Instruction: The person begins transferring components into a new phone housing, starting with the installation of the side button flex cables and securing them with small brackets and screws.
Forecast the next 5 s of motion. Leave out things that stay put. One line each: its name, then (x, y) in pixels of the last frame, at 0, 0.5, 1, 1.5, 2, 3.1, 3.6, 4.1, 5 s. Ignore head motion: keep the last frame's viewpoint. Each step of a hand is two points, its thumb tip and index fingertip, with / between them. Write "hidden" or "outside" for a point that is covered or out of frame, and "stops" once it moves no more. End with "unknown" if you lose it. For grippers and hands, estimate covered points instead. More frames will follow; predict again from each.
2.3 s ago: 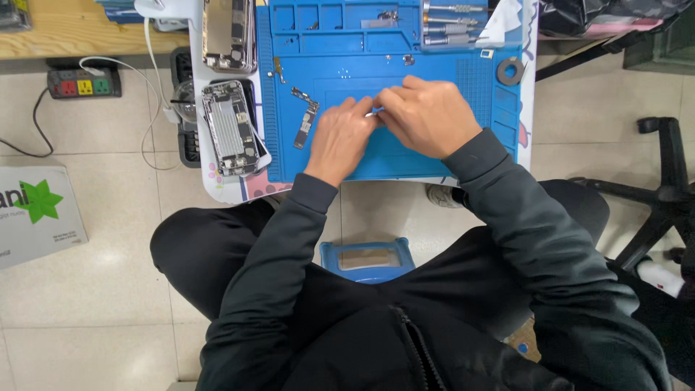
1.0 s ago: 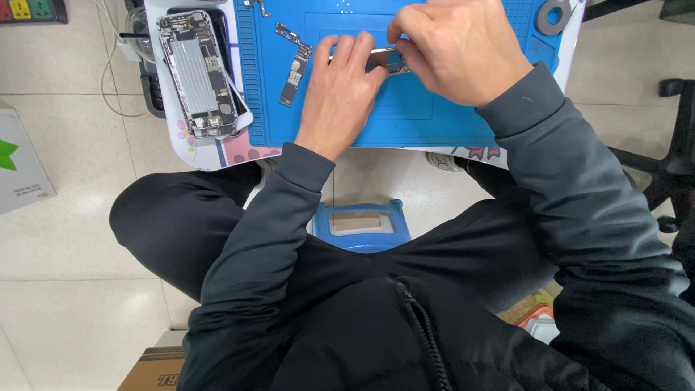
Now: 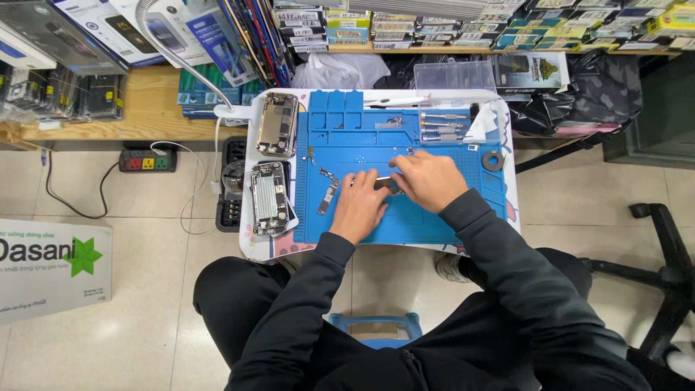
light blue precision screwdriver: hidden hidden hidden hidden (411, 176) (480, 171) (431, 183) (427, 190) (519, 161)
left hand: (385, 206)/(382, 197) (384, 208)/(382, 199) (385, 209)/(384, 198) (384, 208)/(385, 198) (387, 207)/(386, 193) (394, 199)/(398, 186) (396, 196)/(397, 186) (395, 202)/(394, 187) (385, 209)/(386, 206)
right hand: (396, 173)/(402, 172) (390, 174)/(400, 176) (393, 175)/(396, 174) (394, 174)/(398, 175) (400, 174)/(399, 161) (472, 162)/(483, 160) (415, 181)/(409, 175) (397, 191)/(398, 191) (506, 147)/(492, 151)

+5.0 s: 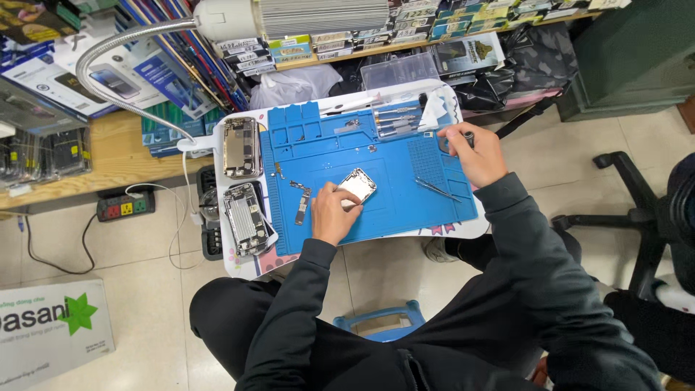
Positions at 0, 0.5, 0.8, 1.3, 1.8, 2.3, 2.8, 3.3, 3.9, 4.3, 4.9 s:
light blue precision screwdriver: (465, 140) (453, 148) (449, 141) (441, 142) (430, 148) (426, 141) (421, 149) (366, 192) (379, 192) (392, 190) (427, 174)
left hand: (358, 208)/(358, 205) (358, 205)/(358, 204) (359, 204)/(359, 203) (357, 206)/(359, 205) (358, 206)/(359, 206) (370, 214)/(369, 205) (374, 201)/(369, 184) (351, 185)/(358, 184) (365, 196)/(370, 196) (372, 201)/(378, 201) (360, 196)/(369, 201)
right hand: (451, 130)/(440, 135) (440, 144)/(439, 144) (436, 140)/(435, 140) (426, 143)/(430, 139) (421, 147)/(422, 143) (421, 142)/(428, 143) (420, 152)/(427, 144) (357, 190)/(360, 188) (369, 193)/(371, 190) (373, 199)/(377, 192) (410, 155)/(396, 161)

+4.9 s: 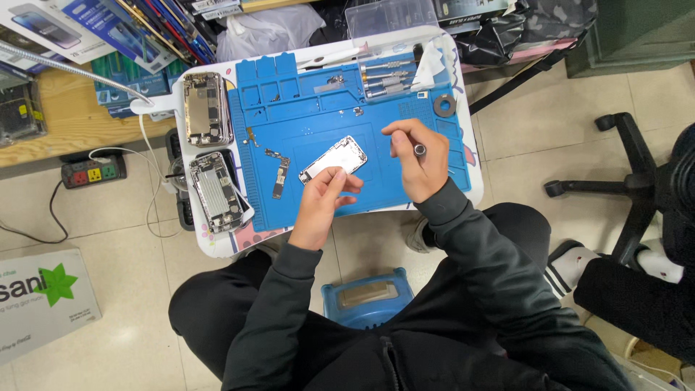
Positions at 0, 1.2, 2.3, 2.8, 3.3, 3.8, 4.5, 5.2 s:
light blue precision screwdriver: (419, 151) (392, 143) (395, 142) (391, 145) (386, 148) (385, 147) (378, 144) (378, 142)
left hand: (343, 172)/(353, 177) (350, 188)/(350, 186) (337, 168)/(346, 165) (335, 166)/(343, 164) (339, 166)/(347, 164) (349, 169)/(344, 166) (334, 171)/(331, 170) (334, 170)/(328, 169)
right hand: (399, 127)/(384, 134) (368, 144)/(372, 144) (375, 140)/(373, 145) (371, 141)/(369, 152) (367, 145)/(370, 153) (366, 142)/(369, 153) (357, 147)/(358, 143) (359, 143)/(357, 144)

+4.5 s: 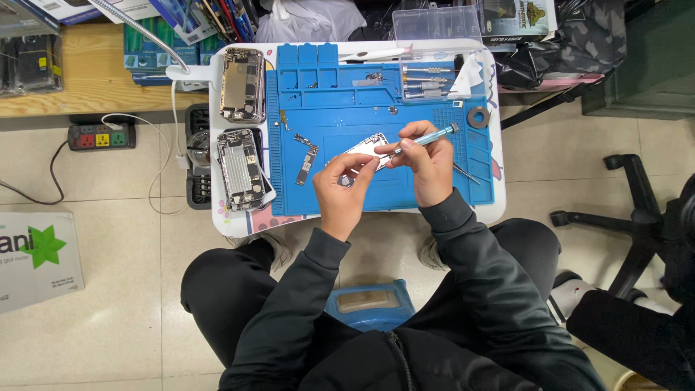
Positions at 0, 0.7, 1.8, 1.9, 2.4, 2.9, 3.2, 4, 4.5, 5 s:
light blue precision screwdriver: (424, 140) (426, 137) (431, 142) (431, 142) (429, 143) (428, 143) (428, 143) (473, 138) (482, 132) (466, 131)
left hand: (377, 160)/(373, 159) (379, 158)/(373, 156) (382, 160)/(380, 159) (383, 160)/(381, 160) (383, 161)/(381, 159) (383, 162)/(381, 160) (383, 164)/(373, 150) (359, 183)/(360, 171) (359, 179)/(362, 177) (360, 183)/(372, 177)
right hand: (403, 139)/(401, 137) (407, 134)/(402, 137) (407, 140)/(408, 141) (405, 141)/(408, 141) (406, 141)/(407, 142) (405, 142)/(407, 142) (407, 142)/(407, 143) (474, 130)/(454, 136) (471, 124)/(462, 128) (461, 123)/(452, 129)

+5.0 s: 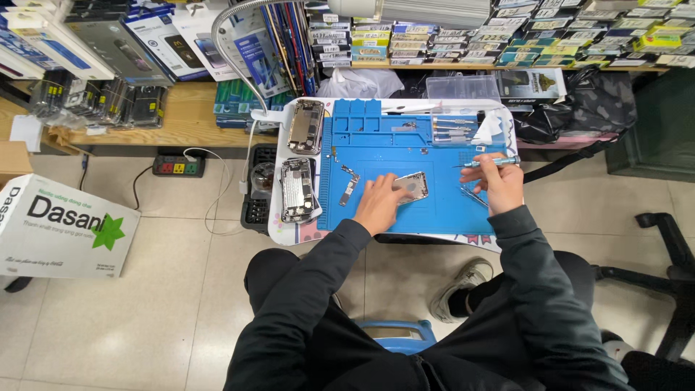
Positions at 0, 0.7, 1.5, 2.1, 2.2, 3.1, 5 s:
silver phone back housing: (400, 190) (401, 182) (397, 176) stops
light blue precision screwdriver: (489, 163) (486, 178) (432, 160) (422, 169) (422, 169) (418, 172) hidden
left hand: (396, 205)/(406, 201) (399, 196)/(406, 197) (390, 183)/(396, 186) (386, 184)/(390, 192) (387, 183)/(391, 189) (389, 186)/(391, 192) (381, 182)/(390, 188)
right hand: (484, 156)/(477, 162) (493, 170)/(484, 173) (433, 155)/(433, 156) (413, 166)/(416, 167) (412, 168)/(416, 169) (408, 171)/(412, 170) unknown

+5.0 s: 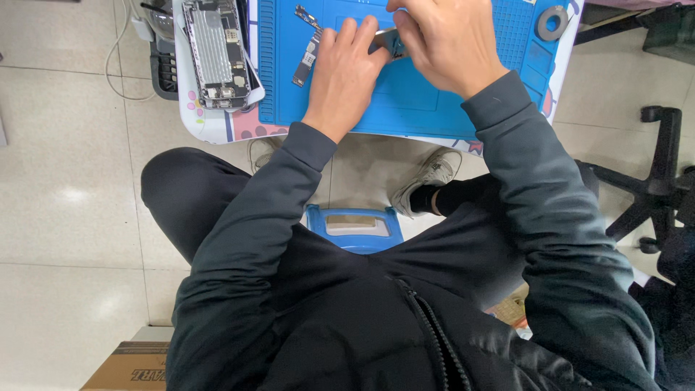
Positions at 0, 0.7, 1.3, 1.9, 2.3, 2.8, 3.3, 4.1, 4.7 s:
light blue precision screwdriver: hidden (402, 40) (393, 43) (395, 41) (397, 44) (402, 25) (407, 21) (399, 35) (398, 39)
left hand: (359, 50)/(373, 61) (361, 50)/(373, 60) (361, 47)/(369, 60) (367, 60)/(374, 63) (368, 62)/(373, 64) (371, 65)/(372, 64) (372, 62)/(372, 64) (373, 65)/(374, 61) (376, 72)/(374, 60)

